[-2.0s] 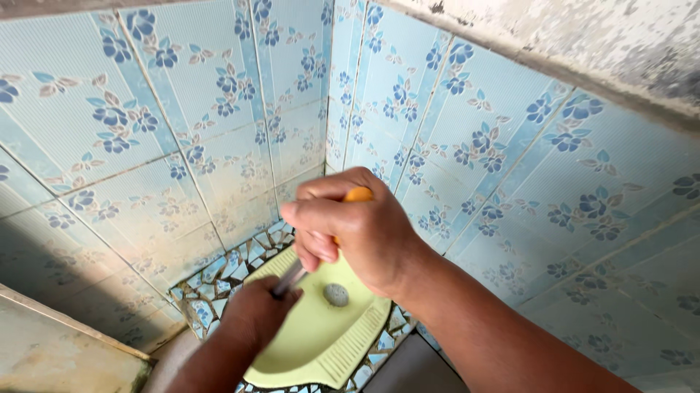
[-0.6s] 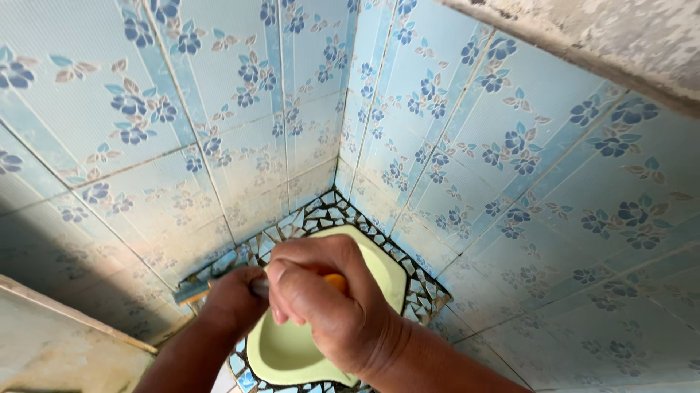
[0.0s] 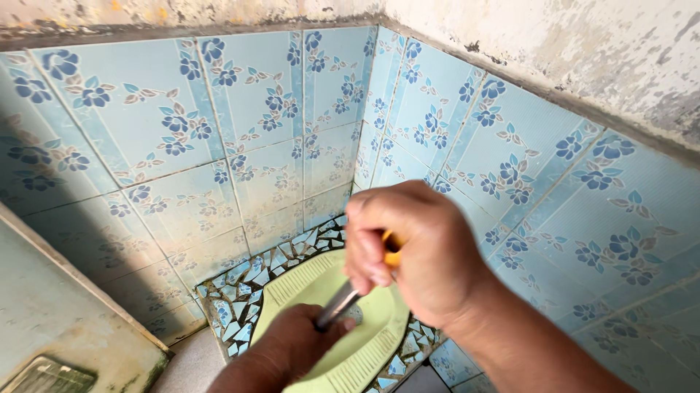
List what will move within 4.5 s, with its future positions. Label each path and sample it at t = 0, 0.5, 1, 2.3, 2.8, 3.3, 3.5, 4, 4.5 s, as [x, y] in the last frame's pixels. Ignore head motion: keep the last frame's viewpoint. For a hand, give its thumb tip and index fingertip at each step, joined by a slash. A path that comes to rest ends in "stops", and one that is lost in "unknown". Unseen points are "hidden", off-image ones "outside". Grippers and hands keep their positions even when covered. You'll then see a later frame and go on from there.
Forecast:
long-handled scrub brush with orange grip: [337, 305] [300, 273] [259, 264] [329, 276] [252, 267] [266, 290] [285, 297] [324, 298] [244, 238]
left hand: [354, 329]/[329, 343] [322, 294]/[310, 301] [273, 271]/[267, 268] [343, 308]/[328, 310] [271, 269]/[270, 275] [287, 296]/[283, 302] [306, 306]/[298, 309] [336, 322]/[320, 331] [271, 246]/[272, 248]
right hand: [366, 207]/[385, 257] [291, 205]/[297, 197] [270, 241]/[252, 243] [330, 160]/[335, 206] [239, 244]/[266, 274] [259, 258]/[275, 287] [275, 249]/[299, 282] [317, 216]/[340, 253] [223, 189]/[242, 218]

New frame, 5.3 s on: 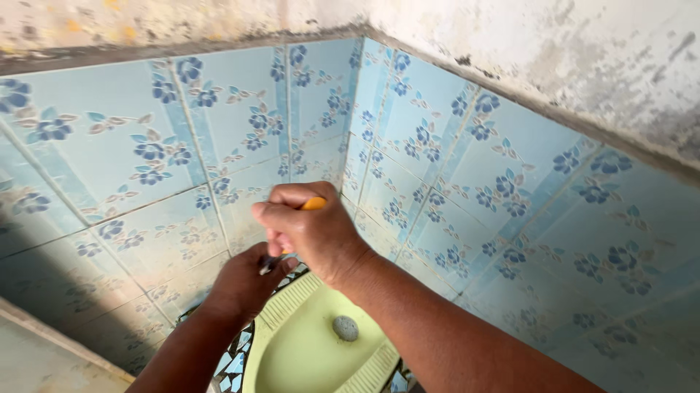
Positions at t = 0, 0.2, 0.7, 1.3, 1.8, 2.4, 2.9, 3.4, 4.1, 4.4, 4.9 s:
long-handled scrub brush with orange grip: [269, 263] [270, 272] [269, 283] [282, 281] [283, 268] [294, 274] [312, 301] [336, 351] [280, 288] [260, 298] [315, 331]
left hand: [292, 266]/[277, 261] [294, 275]/[287, 273] [291, 286]/[277, 282] [304, 284]/[293, 276] [303, 274]/[292, 268] [311, 281]/[304, 273] [318, 311]/[304, 304] [337, 354]/[326, 352] [286, 294]/[278, 279] [273, 312]/[268, 300] [314, 344]/[301, 347]
right hand: [251, 208]/[277, 232] [259, 228]/[278, 250] [265, 256]/[290, 279] [280, 246]/[310, 270] [281, 226]/[301, 249] [302, 230]/[324, 255] [336, 271]/[348, 297] [365, 324]/[388, 356] [285, 253]/[299, 257] [271, 276]/[279, 299] [342, 276]/[357, 311]

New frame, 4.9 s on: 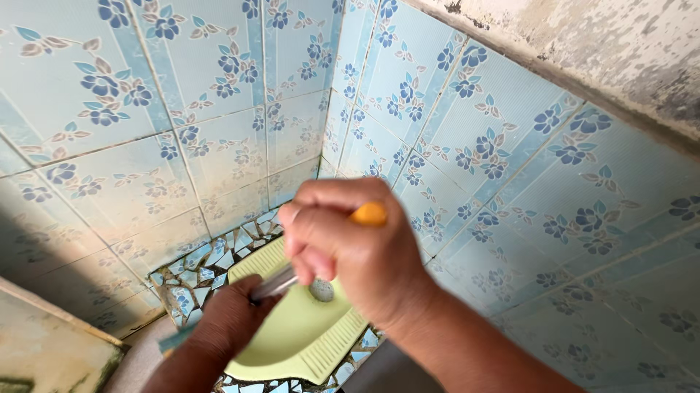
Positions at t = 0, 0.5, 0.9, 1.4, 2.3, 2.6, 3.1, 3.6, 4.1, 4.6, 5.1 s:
long-handled scrub brush with orange grip: [275, 284] [355, 318] [299, 255] [227, 234] [351, 297] [365, 306] [213, 259] [222, 294] [317, 338] [275, 259] [220, 255]
left hand: [279, 300]/[266, 304] [360, 356]/[335, 369] [304, 283]/[293, 283] [249, 245]/[232, 247] [343, 319]/[322, 332] [362, 334]/[346, 341] [230, 265]/[227, 252] [246, 290]/[239, 292] [320, 345]/[310, 353] [284, 280]/[276, 282] [238, 266]/[233, 261]
right hand: [291, 218]/[306, 254] [364, 190]/[386, 239] [303, 131]/[308, 144] [235, 139]/[204, 178] [413, 163]/[401, 226] [458, 88]/[419, 197] [195, 216]/[218, 261] [201, 279]/[225, 314] [336, 242]/[355, 312] [247, 148]/[256, 131] [218, 211]/[203, 218]

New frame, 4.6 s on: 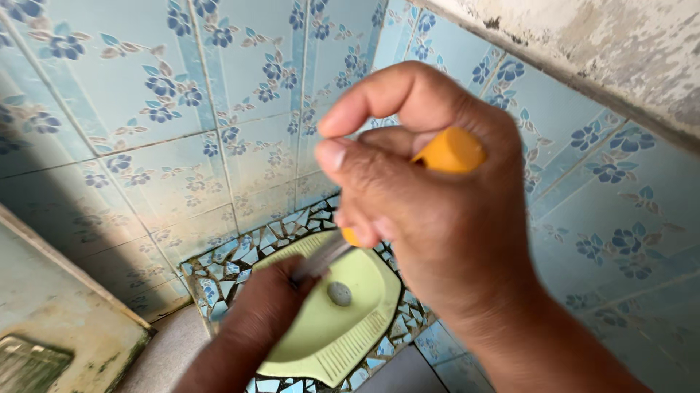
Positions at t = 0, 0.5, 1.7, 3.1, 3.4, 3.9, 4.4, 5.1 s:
long-handled scrub brush with orange grip: [322, 258] [262, 250] [391, 306] [343, 302] [397, 309] [314, 237] [311, 261] [368, 317]
left hand: [318, 280]/[310, 282] [271, 263]/[266, 258] [371, 338]/[353, 351] [331, 315]/[313, 324] [376, 339]/[356, 342] [314, 250]/[304, 240] [319, 274]/[308, 272] [359, 334]/[344, 336]
right hand: [334, 151]/[342, 137] [280, 207]/[264, 213] [571, 94]/[457, 210] [422, 215]/[449, 277] [487, 169]/[524, 249] [348, 168]/[349, 205] [337, 208]/[339, 248] [406, 216]/[424, 273]

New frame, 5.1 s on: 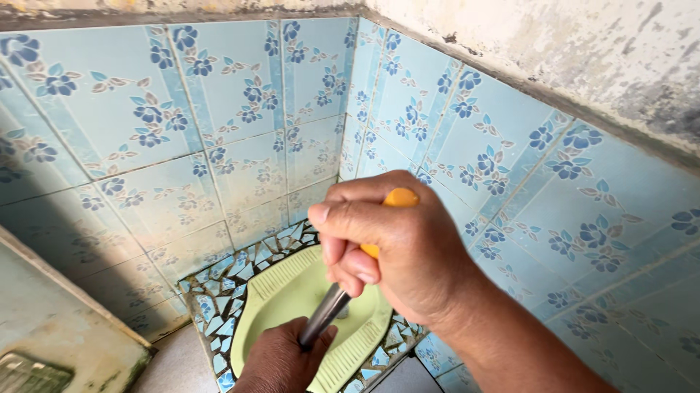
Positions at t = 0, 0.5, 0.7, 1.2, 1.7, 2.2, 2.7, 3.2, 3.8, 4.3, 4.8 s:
long-handled scrub brush with orange grip: [326, 311] [266, 235] [237, 231] [240, 255] [291, 283] [320, 279] [236, 244] [231, 265] [315, 304] [301, 265] [232, 247]
left hand: [332, 334]/[321, 338] [286, 253]/[275, 259] [263, 243]/[252, 246] [266, 269]/[256, 271] [298, 309]/[287, 319] [331, 324]/[318, 328] [262, 257]/[252, 241] [256, 277]/[248, 276] [322, 321]/[307, 329] [314, 293]/[306, 293] [253, 254]/[252, 256]
right hand: [324, 212]/[339, 257] [292, 76]/[261, 160] [220, 133]/[204, 176] [239, 177]/[219, 207] [299, 175]/[286, 218] [296, 122]/[307, 161] [252, 176]/[236, 220] [237, 229]/[236, 265] [337, 204]/[337, 258] [331, 129]/[318, 207] [235, 199]/[232, 237]

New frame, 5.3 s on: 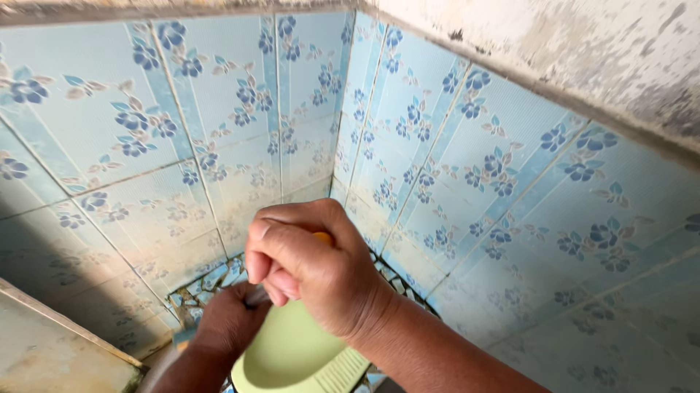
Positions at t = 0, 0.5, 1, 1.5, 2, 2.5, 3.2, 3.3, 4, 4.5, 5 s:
long-handled scrub brush with orange grip: [257, 296] [323, 330] [244, 263] [207, 279] [268, 301] [315, 330] [217, 265] [215, 263] [245, 288] [315, 313] [266, 274]
left hand: [277, 300]/[268, 299] [332, 362]/[306, 373] [263, 275]/[246, 272] [251, 287]/[240, 274] [286, 313]/[272, 317] [327, 372]/[298, 382] [245, 267]/[235, 255] [235, 269]/[229, 257] [274, 296]/[259, 297] [324, 348]/[299, 356] [285, 288]/[269, 294]
right hand: [265, 232]/[268, 280] [342, 189]/[348, 253] [275, 173]/[261, 239] [194, 245]/[189, 276] [263, 211]/[271, 267] [304, 200]/[324, 256] [208, 211]/[216, 243] [221, 227]/[215, 253] [249, 239]/[247, 274] [320, 194]/[323, 252] [285, 149]/[267, 229]

